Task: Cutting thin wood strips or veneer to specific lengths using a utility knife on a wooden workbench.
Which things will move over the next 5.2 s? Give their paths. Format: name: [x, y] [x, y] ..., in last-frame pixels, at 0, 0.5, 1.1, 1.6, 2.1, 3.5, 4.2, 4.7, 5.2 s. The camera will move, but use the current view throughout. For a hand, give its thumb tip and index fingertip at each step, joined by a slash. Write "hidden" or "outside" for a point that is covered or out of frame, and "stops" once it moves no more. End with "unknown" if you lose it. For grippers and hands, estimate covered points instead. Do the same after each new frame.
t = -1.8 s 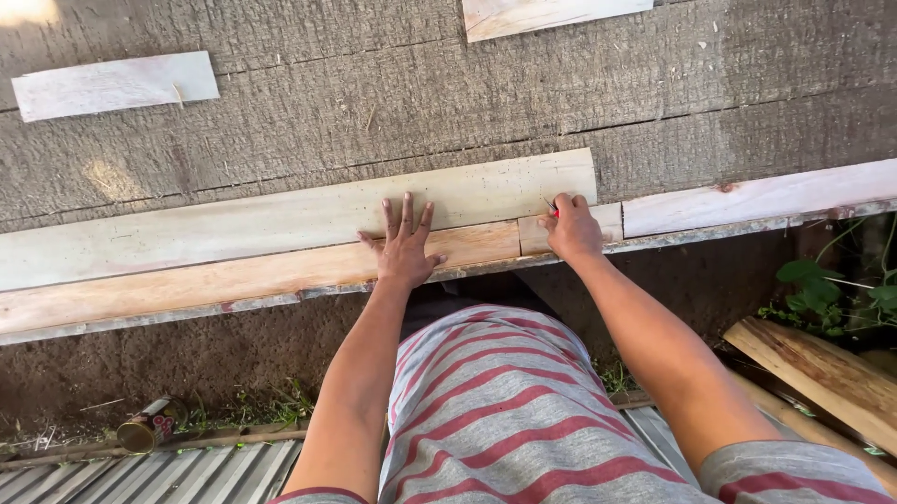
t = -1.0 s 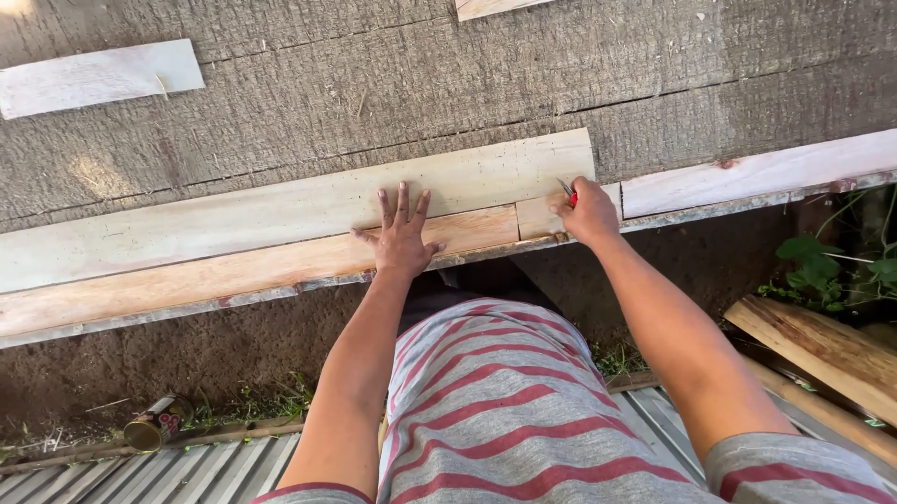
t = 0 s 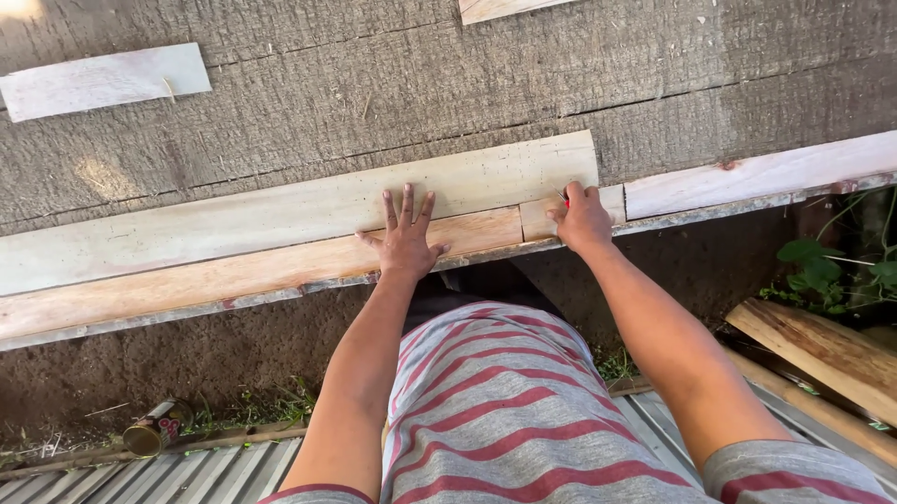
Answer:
red utility knife: [566, 195] [566, 199] [565, 201] [500, 197] [490, 192] [347, 216] stops
long straight cream veneer strip: [266, 218] [273, 216] [265, 217] [248, 220] [248, 219] [237, 224] [238, 224] [244, 224] [220, 228]
left hand: [446, 246]/[433, 195] [447, 246]/[434, 196] [441, 239]/[433, 195] [371, 236]/[327, 208] [363, 236]/[325, 207] [208, 258]/[177, 201] [209, 258]/[181, 203] [219, 254]/[196, 210] [168, 256]/[105, 237]
right hand: [550, 214]/[567, 199] [551, 214]/[566, 201] [549, 216]/[565, 205] [488, 203]/[482, 171] [477, 203]/[472, 172] [332, 235]/[330, 182] stops

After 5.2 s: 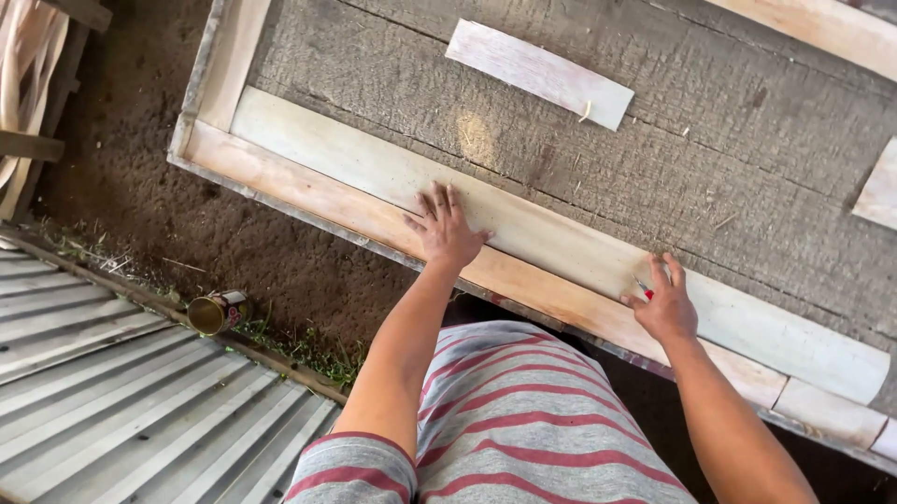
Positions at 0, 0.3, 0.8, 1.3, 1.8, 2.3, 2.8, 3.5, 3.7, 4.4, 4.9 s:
red utility knife: [649, 294] [639, 281] [454, 197] [314, 153] [327, 124] [330, 108] [326, 108] [329, 105] [329, 104] [334, 112] [332, 114]
long straight cream veneer strip: [540, 238] [525, 231] [513, 217] [426, 183] [442, 185] [439, 185] [439, 185] [438, 189] [439, 189] [443, 190] [441, 183]
left hand: [489, 235]/[450, 188] [488, 237]/[450, 188] [343, 170]/[301, 145] [289, 163]/[250, 138] [299, 168]/[259, 140] stops
right hand: [623, 302]/[651, 259] [617, 295]/[645, 255] [442, 207]/[447, 162] [301, 164]/[304, 118] [318, 132]/[325, 118] [323, 121]/[330, 118] [315, 121]/[322, 114] [319, 124]/[324, 117] [318, 123]/[322, 117] [326, 126]/[332, 120] [328, 122]/[331, 119]

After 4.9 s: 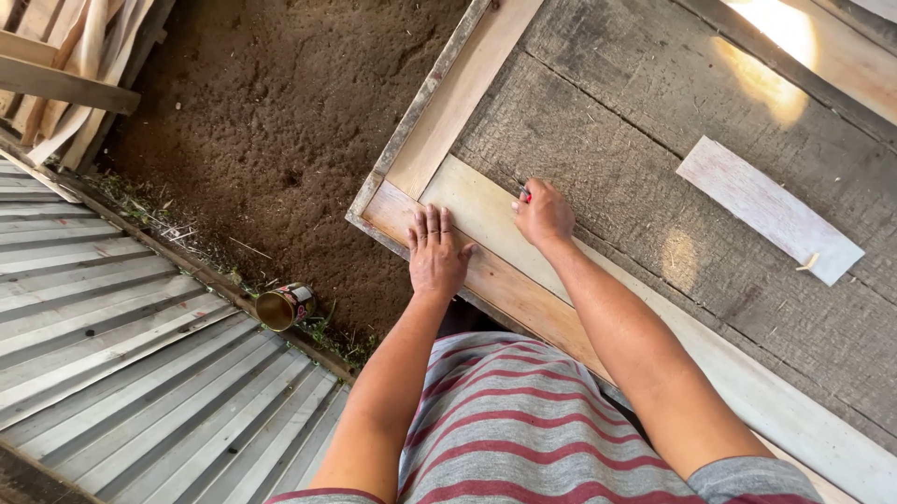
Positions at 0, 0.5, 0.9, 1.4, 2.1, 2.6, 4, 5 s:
red utility knife: [526, 197] [536, 240] [601, 303] [603, 301] [628, 309] [780, 290] outside outside
long straight cream veneer strip: [650, 312] [670, 325] [711, 369] [718, 370] [703, 359] stops
left hand: [478, 246]/[444, 208] [491, 256]/[444, 207] [498, 259]/[442, 212] [497, 257]/[440, 212] [507, 254]/[469, 212] [703, 239]/[704, 179] outside outside
right hand: [519, 205]/[523, 202] [518, 250]/[532, 219] [567, 308]/[620, 270] [562, 306]/[621, 267] [603, 311]/[643, 278] [764, 280]/[801, 263] outside outside

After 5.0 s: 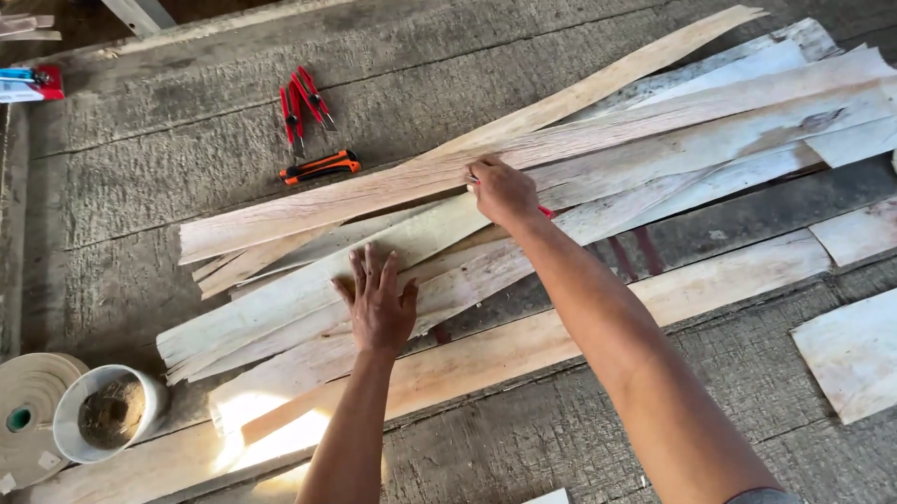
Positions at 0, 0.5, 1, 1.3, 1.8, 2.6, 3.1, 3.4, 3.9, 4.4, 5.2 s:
red utility knife: [541, 211] [570, 198] [632, 245] [570, 226] [538, 210] [574, 217] [526, 486] outside outside outside outside
short pinkish-white veneer offcut: [544, 500] [544, 500] [544, 500] [544, 500] [544, 500] [544, 500] [544, 500] [544, 500] [544, 500] [544, 500] outside
long wavy white veneer strip: [469, 210] [482, 210] [482, 210] [477, 210] [485, 181] [578, 181] [489, 377] outside outside outside outside
long pink grained veneer strip: [526, 151] [536, 183] [575, 264] [609, 279] [609, 279] [609, 279] [609, 279] [609, 279] [609, 279] hidden hidden
left hand: [418, 282]/[395, 254] [416, 284]/[387, 259] [375, 333]/[374, 337] [349, 316]/[318, 287] [363, 294]/[319, 257] [370, 351]/[339, 331] outside outside outside outside outside
right hand: [476, 188]/[468, 174] [498, 183]/[482, 174] [543, 257]/[556, 254] [498, 233]/[479, 201] [477, 213]/[452, 183] [578, 214]/[585, 124] [464, 411]/[521, 339] outside/[440, 460] outside outside outside

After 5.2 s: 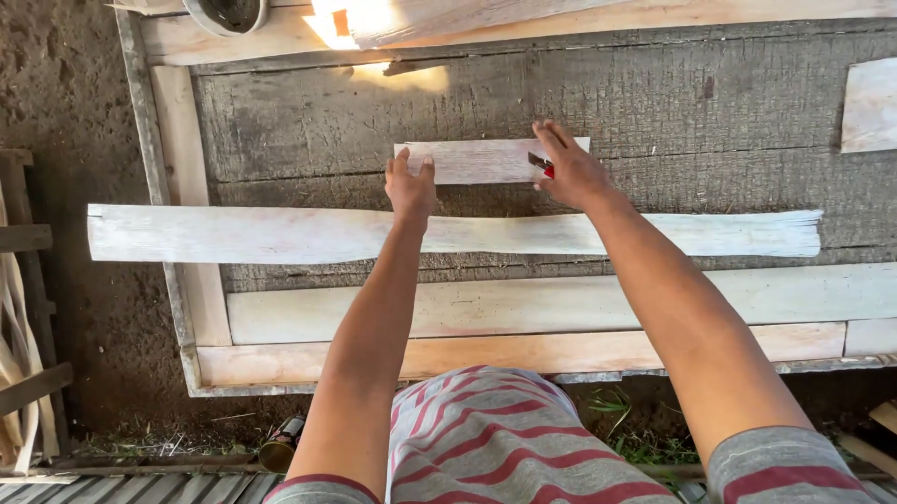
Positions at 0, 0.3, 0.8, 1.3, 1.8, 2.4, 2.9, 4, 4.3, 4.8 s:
red utility knife: [548, 169] [560, 136] [562, 260] [683, 269] [624, 294] [621, 288] [612, 289] hidden hidden hidden
short pinkish-white veneer offcut: [491, 161] [510, 133] [517, 111] stops
long wavy white veneer strip: [462, 235] [462, 235] [452, 233] [554, 227] [590, 231] [585, 237] [579, 242] [580, 244] [578, 242] [568, 241]
left hand: [430, 162]/[407, 152] [433, 142]/[419, 138] [407, 229]/[399, 203] [415, 275]/[404, 218] [409, 274]/[414, 223] [415, 279]/[420, 230] [412, 283]/[414, 232] [411, 274]/[410, 234] stops
right hand: [537, 187]/[535, 125] [554, 150]/[552, 104] [489, 273]/[466, 227] [610, 251]/[587, 217] [548, 276]/[530, 226] [547, 261]/[533, 225] [541, 266]/[529, 230] [526, 272]/[521, 232] [526, 268]/[521, 229] [529, 261]/[524, 225]

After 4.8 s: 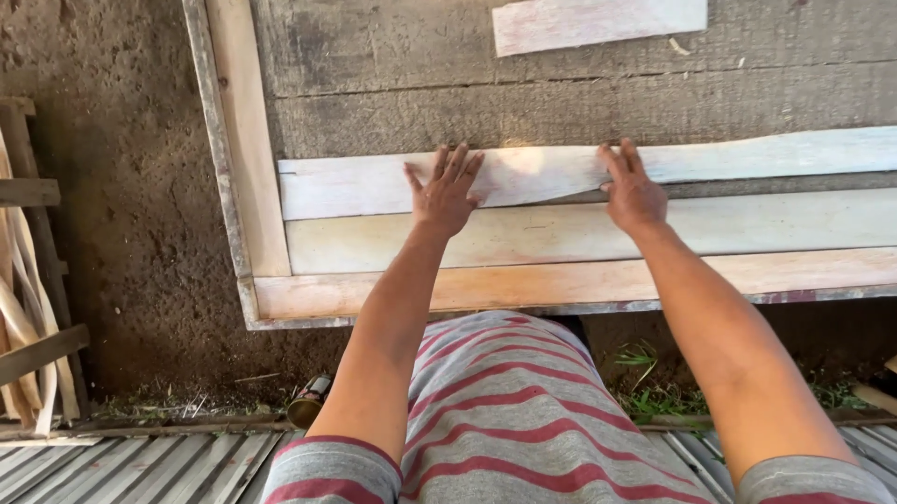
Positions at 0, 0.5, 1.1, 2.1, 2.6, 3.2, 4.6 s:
red utility knife: hidden [667, 225] [542, 217] [545, 281] [559, 219] [533, 172] [534, 203]
long wavy white veneer strip: [645, 164] [642, 154] [652, 153] [661, 152] [654, 152] [649, 153] [657, 156]
left hand: [477, 200]/[479, 155] [480, 195]/[479, 148] [484, 195]/[480, 151] [513, 189]/[516, 147] stops
right hand: [606, 184]/[603, 144] [611, 177]/[608, 145] [546, 219]/[539, 191] [548, 251]/[542, 248] [556, 193]/[545, 198] [525, 187]/[535, 194] [531, 227]/[538, 225]

